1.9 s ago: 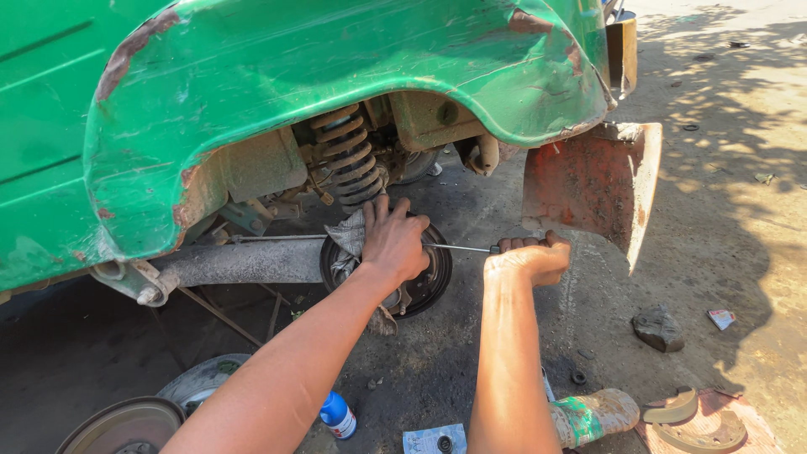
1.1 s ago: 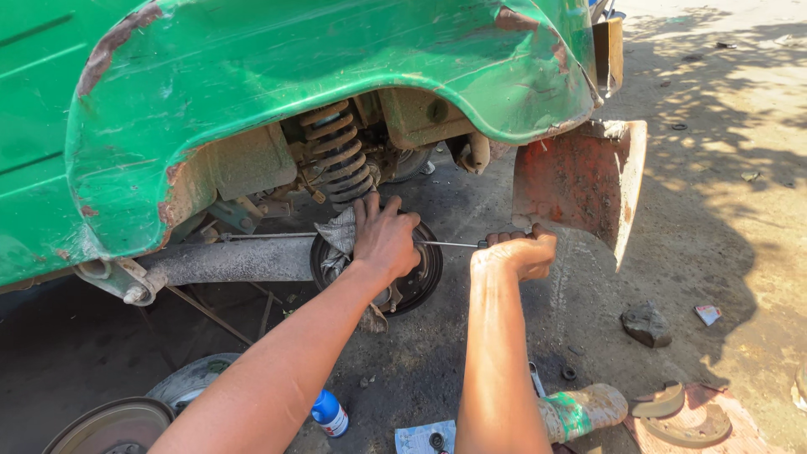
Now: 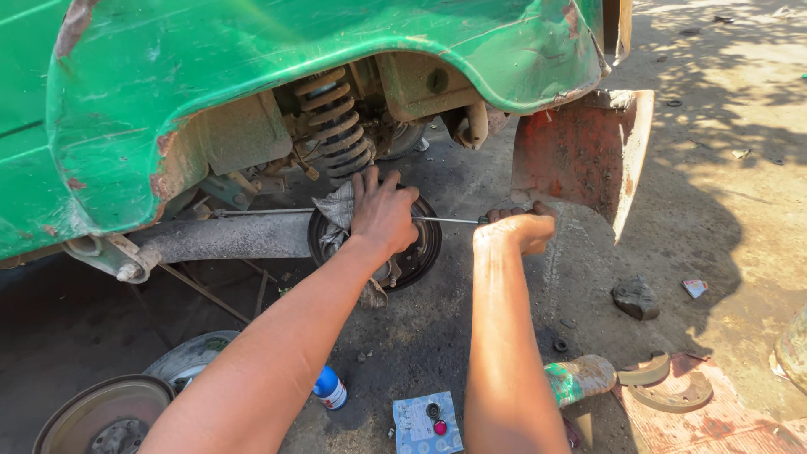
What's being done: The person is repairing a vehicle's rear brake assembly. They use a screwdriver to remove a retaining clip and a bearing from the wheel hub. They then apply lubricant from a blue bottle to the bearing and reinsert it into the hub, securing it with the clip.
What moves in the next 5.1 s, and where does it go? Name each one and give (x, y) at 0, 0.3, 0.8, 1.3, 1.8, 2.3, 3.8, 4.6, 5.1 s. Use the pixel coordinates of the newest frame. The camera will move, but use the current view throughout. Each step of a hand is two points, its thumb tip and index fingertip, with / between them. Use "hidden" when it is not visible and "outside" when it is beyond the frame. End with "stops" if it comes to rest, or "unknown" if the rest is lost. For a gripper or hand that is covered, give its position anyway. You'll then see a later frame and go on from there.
green-handled screwdriver: (477, 222) (485, 222) (477, 226) (483, 221) (474, 224) (489, 229) (489, 227) (471, 212) (428, 292)
left hand: (403, 231)/(413, 202) (403, 231)/(412, 200) (404, 233)/(413, 200) (392, 236)/(398, 210) stops
right hand: (544, 212)/(534, 210) (552, 210)/(538, 204) (542, 213)/(528, 213) (553, 207)/(539, 214) (548, 209)/(536, 215) (547, 219)/(537, 232) (550, 210)/(542, 228) (539, 188)/(530, 199) (408, 227)/(406, 220)

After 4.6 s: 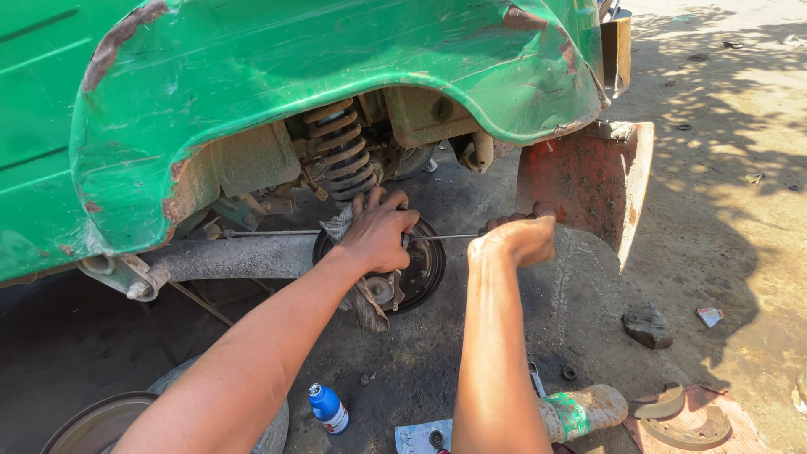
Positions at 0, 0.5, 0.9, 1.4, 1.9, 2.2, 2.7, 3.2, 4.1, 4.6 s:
green-handled screwdriver: (475, 236) (433, 315) (415, 319) (428, 316) (411, 321) (457, 300) (505, 289) (497, 326) (463, 374) (437, 418)
dirty grey rag: (363, 300) (363, 300) (363, 300) (363, 300) (363, 300) (363, 300) (380, 322) outside stops
left hand: (392, 261)/(404, 235) (395, 262)/(403, 238) (397, 261)/(399, 239) (400, 262)/(401, 237) (395, 260)/(399, 238) (393, 251)/(403, 227) (384, 280)/(357, 254) (374, 303)/(364, 316) (401, 388)/(396, 387) (383, 438)/(389, 415)
right hand: (543, 214)/(534, 225) (414, 250)/(411, 243) (412, 259)/(407, 267) (417, 246)/(418, 252) (413, 252)/(412, 255) (473, 233)/(470, 232) (534, 202)/(520, 219) (419, 286)/(437, 298) (454, 389)/(462, 376) (439, 453)/(435, 423)

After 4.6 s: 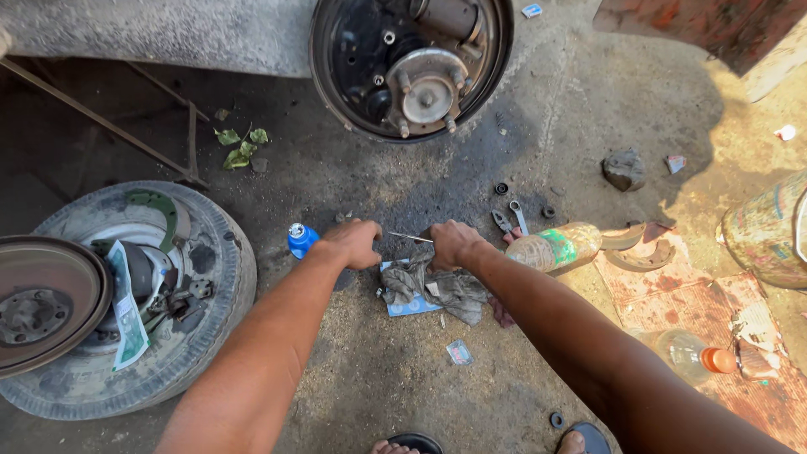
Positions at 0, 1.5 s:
green-handled screwdriver: (426, 240) (504, 169)
left hand: (372, 258)/(374, 236) (437, 219)/(427, 207)
right hand: (429, 271)/(423, 244) (493, 149)/(482, 159)

